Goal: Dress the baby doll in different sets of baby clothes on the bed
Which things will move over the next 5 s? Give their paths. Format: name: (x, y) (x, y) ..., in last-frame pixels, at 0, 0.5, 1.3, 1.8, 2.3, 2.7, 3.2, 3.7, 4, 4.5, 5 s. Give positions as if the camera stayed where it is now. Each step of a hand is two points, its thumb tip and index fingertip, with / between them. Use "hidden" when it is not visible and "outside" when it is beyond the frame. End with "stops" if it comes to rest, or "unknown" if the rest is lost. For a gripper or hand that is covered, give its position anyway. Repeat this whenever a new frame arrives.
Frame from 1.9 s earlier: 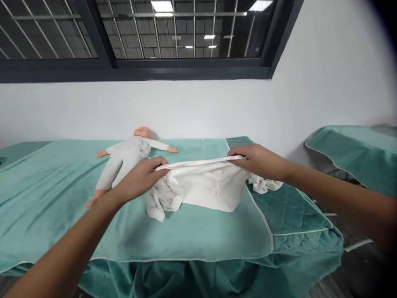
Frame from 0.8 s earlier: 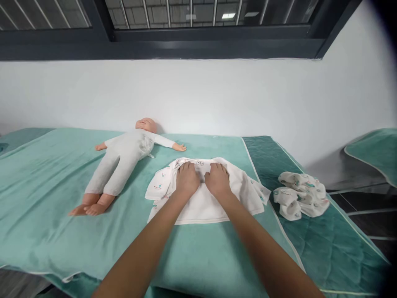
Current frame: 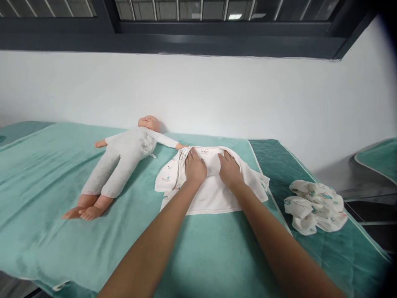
left hand: (200, 159)/(192, 148) (206, 156)/(197, 142) (205, 157)/(196, 149) (204, 159)/(194, 152) (204, 161)/(202, 160) (207, 165)/(208, 160) (191, 158)/(194, 152) (178, 181)/(176, 163) (165, 165)/(165, 166) (165, 168)/(167, 168) (158, 154)/(158, 147)
right hand: (225, 166)/(218, 155) (216, 164)/(222, 150) (221, 161)/(215, 154) (210, 166)/(212, 157) (209, 169)/(210, 160) (210, 172)/(210, 161) (208, 172)/(210, 162) (209, 172)/(210, 163) (204, 172)/(200, 164) (189, 166)/(189, 160) (201, 160)/(200, 155)

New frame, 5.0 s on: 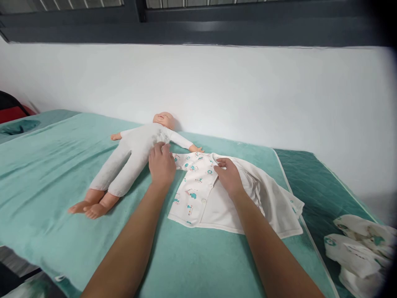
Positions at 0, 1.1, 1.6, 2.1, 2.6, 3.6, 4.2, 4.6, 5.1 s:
left hand: (169, 154)/(170, 146) (214, 202)/(204, 196) (181, 181)/(179, 178) (161, 188)/(165, 175) (186, 190)/(191, 182) (265, 175)/(255, 172) (256, 181)/(257, 172) (257, 182)/(261, 179) (207, 163)/(207, 163)
right hand: (216, 166)/(216, 161) (212, 163)/(213, 161) (204, 170)/(201, 153) (191, 179)/(194, 161) (215, 171)/(214, 158) (303, 173)/(302, 169) (275, 185)/(276, 182) (278, 189)/(280, 178) (249, 198)/(250, 177)

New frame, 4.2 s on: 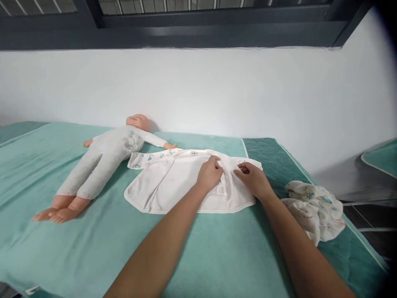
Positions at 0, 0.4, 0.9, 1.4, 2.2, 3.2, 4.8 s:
baby doll with white cloth body: (114, 148) (114, 148) (114, 148) (114, 148) (114, 148) (114, 148) (110, 141)
left hand: (221, 169)/(221, 161) (220, 170)/(224, 166) (177, 159)/(179, 159) (183, 159)/(181, 153) (204, 182)/(202, 184) (207, 205)/(207, 186) (81, 138)/(99, 147)
right hand: (236, 170)/(238, 168) (239, 173)/(242, 164) (214, 185)/(216, 166) (211, 186)/(208, 185) (205, 199)/(219, 209) (207, 200)/(216, 212) (119, 113)/(137, 110)

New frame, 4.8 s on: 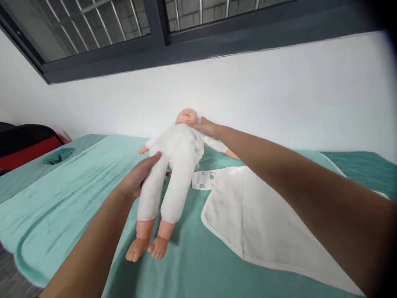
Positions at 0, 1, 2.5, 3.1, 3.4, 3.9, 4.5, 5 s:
white patterned baby shirt: (276, 217) (276, 217) (256, 206) (258, 203) (269, 202) (270, 203) (280, 207) (277, 205)
baby doll with white cloth body: (177, 153) (343, 205) (334, 217) (367, 226) (318, 206) (322, 205) (304, 207) (297, 205)
left hand: (163, 154)/(171, 161) (288, 192)/(279, 202) (221, 171)/(220, 173) (230, 173)/(224, 169) (231, 173)/(230, 174) (236, 176)/(237, 172) (259, 181)/(266, 181) (258, 188)/(248, 177)

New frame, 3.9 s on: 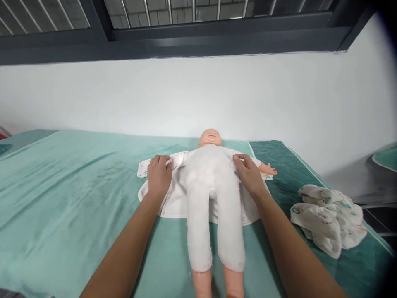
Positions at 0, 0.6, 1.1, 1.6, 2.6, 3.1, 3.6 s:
baby doll with white cloth body: (212, 177) (198, 178) (196, 178) stops
left hand: (168, 163)/(171, 160) (173, 164)/(177, 163) (170, 168)/(169, 162) (183, 155)/(186, 155) (206, 152)/(204, 150) (205, 168)/(201, 161) (206, 168)/(207, 165)
right hand: (235, 156)/(233, 159) (216, 163)/(214, 158) (214, 165)/(212, 159) stops

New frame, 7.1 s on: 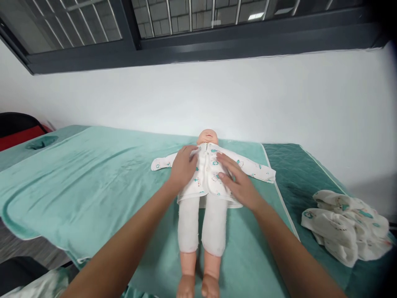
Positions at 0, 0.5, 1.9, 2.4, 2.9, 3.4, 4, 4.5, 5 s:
left hand: (196, 155)/(200, 149) (179, 187)/(182, 181) (176, 202)/(182, 193) (178, 201)/(181, 189) (179, 202)/(182, 203) (179, 206)/(181, 208) (177, 201)/(177, 206) (171, 189)/(173, 192) (193, 162)/(198, 165)
right hand: (220, 174)/(216, 159) (212, 193)/(210, 169) (241, 210)/(238, 196) (239, 203)/(240, 189) (239, 207)/(234, 190) (241, 207)/(233, 192) (238, 208)/(234, 212) (248, 193)/(248, 188) (230, 164)/(229, 168)

